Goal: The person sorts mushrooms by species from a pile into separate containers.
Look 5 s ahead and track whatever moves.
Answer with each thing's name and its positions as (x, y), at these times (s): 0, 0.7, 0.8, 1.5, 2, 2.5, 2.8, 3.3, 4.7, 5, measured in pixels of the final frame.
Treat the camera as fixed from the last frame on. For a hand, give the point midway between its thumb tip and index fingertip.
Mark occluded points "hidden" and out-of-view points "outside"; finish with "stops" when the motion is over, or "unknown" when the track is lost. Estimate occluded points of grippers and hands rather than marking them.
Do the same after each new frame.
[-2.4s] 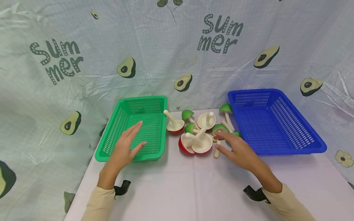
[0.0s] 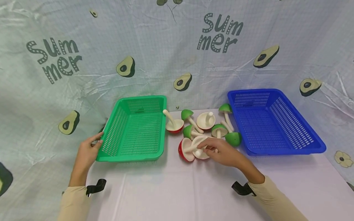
red-capped toy mushroom: (201, 147) (203, 150) (203, 150) (206, 149) (207, 155) (207, 158) (206, 154) (201, 142) (184, 131) (180, 130)
red-capped toy mushroom: (188, 149) (178, 149) stops
right hand: (199, 150) (202, 156) (205, 156) (210, 150) (211, 157) (212, 162) (211, 157) (206, 146) (189, 136) (184, 135)

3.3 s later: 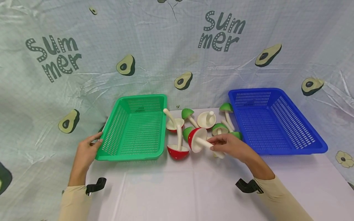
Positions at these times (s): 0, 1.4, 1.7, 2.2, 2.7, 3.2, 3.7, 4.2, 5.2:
red-capped toy mushroom: (201, 142) (185, 131) (180, 129) (172, 129) (165, 129) (156, 127) (148, 130) (140, 132) (131, 140)
right hand: (207, 146) (190, 135) (185, 134) (177, 133) (170, 132) (161, 131) (152, 132) (144, 133) (134, 138)

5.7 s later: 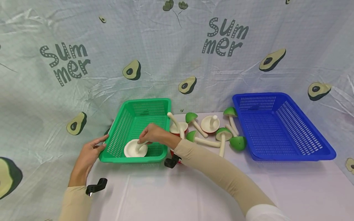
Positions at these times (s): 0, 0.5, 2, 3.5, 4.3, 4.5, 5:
red-capped toy mushroom: (137, 147) (145, 147) stops
red-capped toy mushroom: (177, 155) (177, 155) (177, 155) (189, 157) (191, 157) (192, 155) (190, 150)
right hand: (136, 142) (146, 128) (180, 131) (191, 148) (196, 155) (196, 153) (194, 148)

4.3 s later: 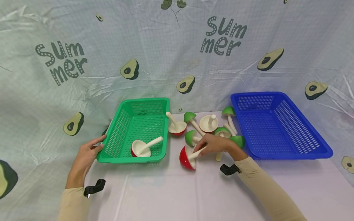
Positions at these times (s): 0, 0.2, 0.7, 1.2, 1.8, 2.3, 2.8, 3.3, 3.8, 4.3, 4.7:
red-capped toy mushroom: (190, 157) (191, 155) (188, 150) (186, 145) (182, 141) (175, 136) (163, 131) (155, 128) (149, 126) (145, 129) (143, 130)
right hand: (195, 155) (195, 152) (193, 147) (190, 143) (186, 139) (179, 134) (169, 129) (159, 126) (153, 125) (148, 128) (145, 128)

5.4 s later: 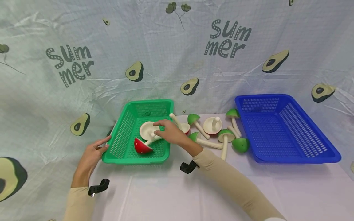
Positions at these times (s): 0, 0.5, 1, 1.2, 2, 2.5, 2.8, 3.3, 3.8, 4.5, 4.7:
red-capped toy mushroom: (180, 127) (180, 127) (180, 127) (180, 127) (180, 128) (181, 131) (181, 131) (182, 138) (185, 148) stops
right hand: (152, 128) (171, 121) (174, 120) (173, 119) (171, 123) (177, 126) (181, 130) (184, 133) (187, 145) (187, 149) (187, 148)

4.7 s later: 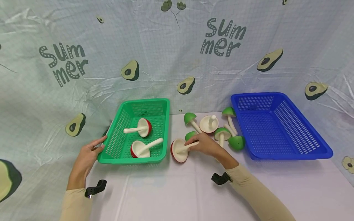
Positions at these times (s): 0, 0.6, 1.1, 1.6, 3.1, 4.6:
red-capped toy mushroom: (182, 149) (184, 143) (183, 132) (174, 126) (151, 127) (145, 133)
right hand: (184, 147) (187, 142) (187, 131) (177, 125) (154, 126) (145, 131)

